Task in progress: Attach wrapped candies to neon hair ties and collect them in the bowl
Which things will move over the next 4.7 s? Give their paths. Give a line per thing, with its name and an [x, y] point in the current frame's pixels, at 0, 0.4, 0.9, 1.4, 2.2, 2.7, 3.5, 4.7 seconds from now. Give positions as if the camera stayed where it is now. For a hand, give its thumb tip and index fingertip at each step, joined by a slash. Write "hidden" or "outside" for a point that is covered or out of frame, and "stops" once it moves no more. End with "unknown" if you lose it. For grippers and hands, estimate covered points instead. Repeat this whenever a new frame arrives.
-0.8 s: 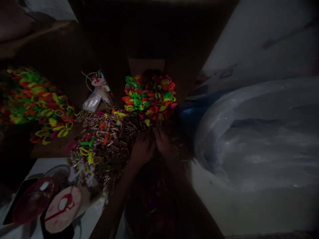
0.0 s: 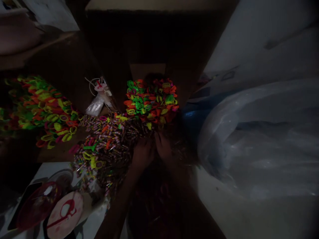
left hand: [154, 144]/[155, 142] [155, 163]/[151, 162] [148, 149]/[150, 140] [146, 148]/[148, 142] [143, 135]/[141, 135] [143, 138]/[145, 132] [140, 134]/[142, 134] [136, 135]/[137, 136]
right hand: [156, 134]/[152, 131] [168, 129]/[162, 127] [153, 135]/[151, 134] [145, 133]/[143, 129] [150, 126]/[150, 124] [151, 126]/[146, 125] [147, 140]/[143, 134] [147, 160]/[146, 155]

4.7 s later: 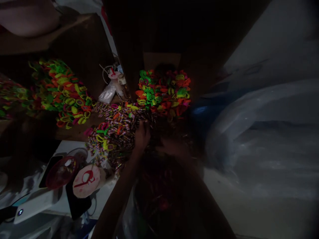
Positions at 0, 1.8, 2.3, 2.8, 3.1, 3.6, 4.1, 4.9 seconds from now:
left hand: [147, 123]/[148, 124] [162, 131]/[165, 126] [159, 130]/[161, 125] [161, 130]/[164, 127] [161, 127]/[161, 128] [162, 128]/[164, 129] [165, 131]/[162, 125] [163, 131]/[161, 128]
right hand: [156, 148]/[154, 143] [166, 122]/[162, 121] [165, 126]/[163, 124] unknown

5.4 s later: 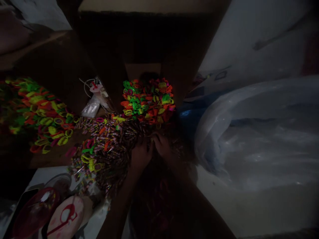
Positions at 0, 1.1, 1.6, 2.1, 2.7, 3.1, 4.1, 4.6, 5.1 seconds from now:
left hand: [152, 142]/[150, 139] [147, 142]/[147, 139] [144, 152]/[146, 146] [140, 135]/[142, 134] [145, 137]/[144, 136] [146, 138]/[147, 135] [148, 139]/[148, 136] [153, 141]/[154, 136] [150, 139]/[151, 136]
right hand: [153, 135]/[150, 137] [152, 134]/[148, 129] unknown

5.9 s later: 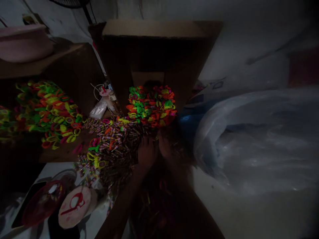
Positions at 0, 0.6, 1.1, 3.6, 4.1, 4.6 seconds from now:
left hand: [155, 143]/[153, 138] [154, 142]/[152, 138] [154, 143]/[153, 138] [147, 149]/[149, 145] [149, 137]/[149, 136] [151, 136]/[150, 135]

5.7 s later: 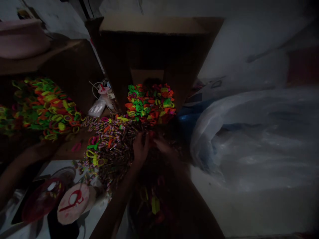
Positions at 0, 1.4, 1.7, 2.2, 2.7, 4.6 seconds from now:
orange hair tie: [151, 135] [153, 136] [152, 136] [158, 155] [166, 178] hidden
left hand: [147, 135]/[148, 132] [149, 137]/[150, 134] [151, 138]/[150, 134] [150, 140]/[149, 136] [147, 142]/[147, 153] [156, 140]/[153, 135]
right hand: [151, 137]/[150, 131] [153, 132]/[151, 132] [153, 133]/[151, 132] [151, 134]/[148, 131] [159, 129]/[154, 128] [159, 131]/[154, 132]

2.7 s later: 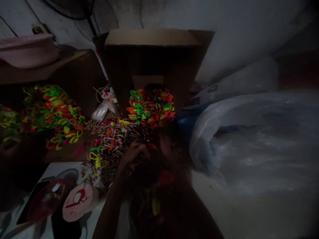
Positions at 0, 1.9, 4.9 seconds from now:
left hand: [147, 144]/[148, 155] [156, 141]/[153, 137] [143, 136]/[141, 136]

